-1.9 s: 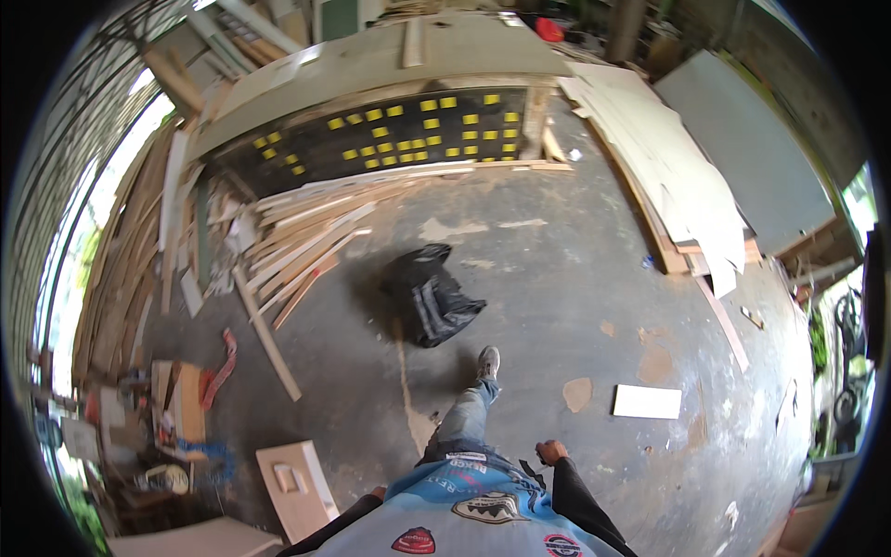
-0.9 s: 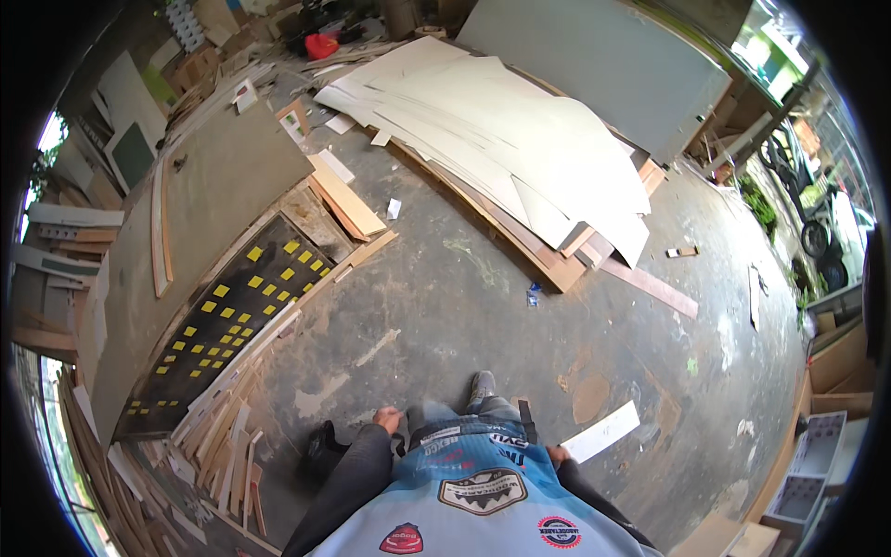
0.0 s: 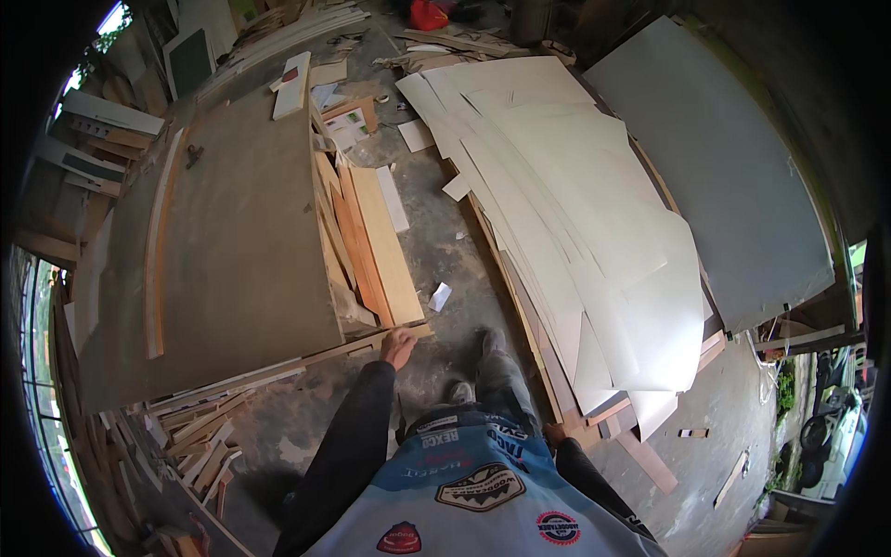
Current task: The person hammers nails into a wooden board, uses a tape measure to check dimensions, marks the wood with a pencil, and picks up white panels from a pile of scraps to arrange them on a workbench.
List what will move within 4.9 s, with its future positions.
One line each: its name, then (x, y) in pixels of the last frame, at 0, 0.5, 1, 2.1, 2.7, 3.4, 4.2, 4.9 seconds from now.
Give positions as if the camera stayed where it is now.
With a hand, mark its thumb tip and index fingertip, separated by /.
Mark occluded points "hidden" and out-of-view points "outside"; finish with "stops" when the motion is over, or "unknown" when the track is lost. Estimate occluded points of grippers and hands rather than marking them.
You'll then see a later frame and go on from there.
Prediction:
small black tool with a thin metal tip: hidden hidden (490, 139) (448, 44) (375, 33) (298, 55) (231, 87) (183, 141)
thin pale pencil: hidden hidden hidden hidden hidden hidden (266, 105) (200, 144)
left hand: (415, 338)/(410, 333) (402, 268)/(398, 273) (402, 264)/(399, 272) (367, 101)/(373, 103) (345, 84)/(347, 87) (278, 63)/(278, 65) (270, 94)/(273, 96) (175, 155)/(178, 159)
right hand: (539, 430)/(543, 434) (550, 277)/(558, 286) (488, 136)/(491, 141) (443, 43)/(450, 47) (369, 33)/(374, 36) (328, 44)/(336, 45) (232, 86)/(232, 88) (198, 133)/(200, 135)

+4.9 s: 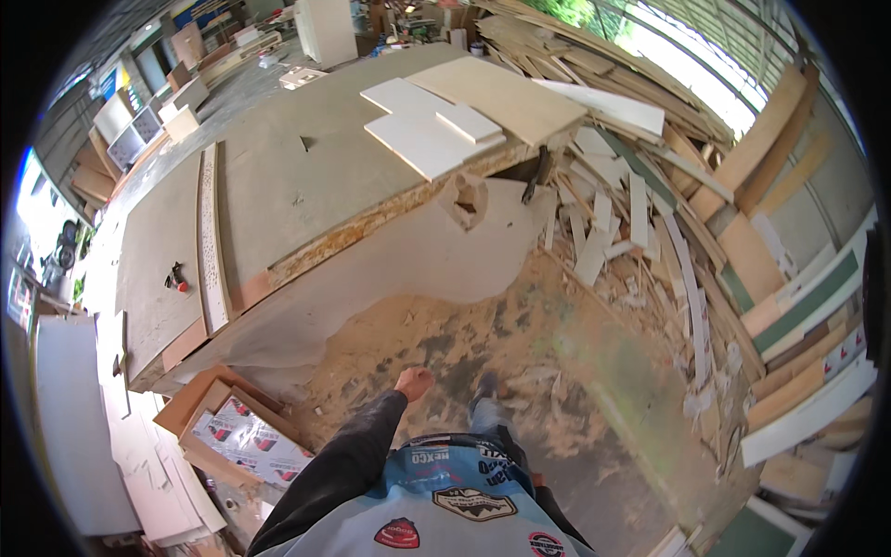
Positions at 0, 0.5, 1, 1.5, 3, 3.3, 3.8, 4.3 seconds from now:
small black tool with a thin metal tip: (540, 443) (563, 334) (516, 282) (505, 215) hidden hidden hidden hidden
thin pale pencil: (366, 407) (406, 295) hidden hidden hidden hidden hidden (458, 188)
left hand: (433, 380)/(431, 376) (413, 295)/(410, 293) (433, 210)/(430, 214) (434, 203)/(427, 211) (450, 194)/(433, 185) (444, 203)/(432, 197) (457, 192)/(448, 188) (463, 185)/(449, 182)
right hand: (521, 470)/(521, 470) (560, 324)/(563, 332) (510, 272)/(511, 279) (499, 205)/(498, 212) (518, 266)/(524, 271) (511, 261)/(515, 265) (515, 262)/(517, 268) (518, 264)/(520, 269)

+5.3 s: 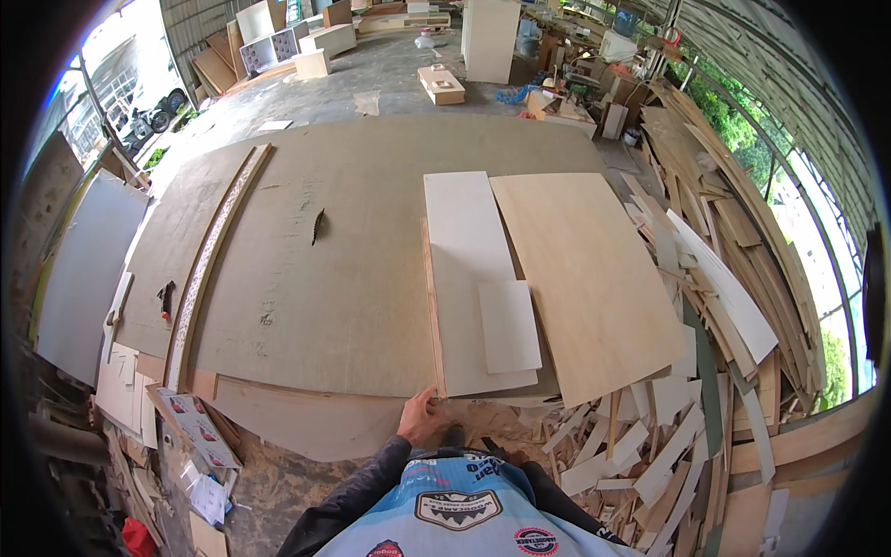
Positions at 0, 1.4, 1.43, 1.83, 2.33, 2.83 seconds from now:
thin pale pencil: (437, 400) (417, 398) (417, 398) (419, 394) (428, 384) (428, 387)
left hand: (445, 411)/(435, 395) (419, 402)/(415, 380) (418, 401)/(415, 380) (416, 385)/(417, 372) (432, 380)/(424, 369) (438, 385)/(426, 371)

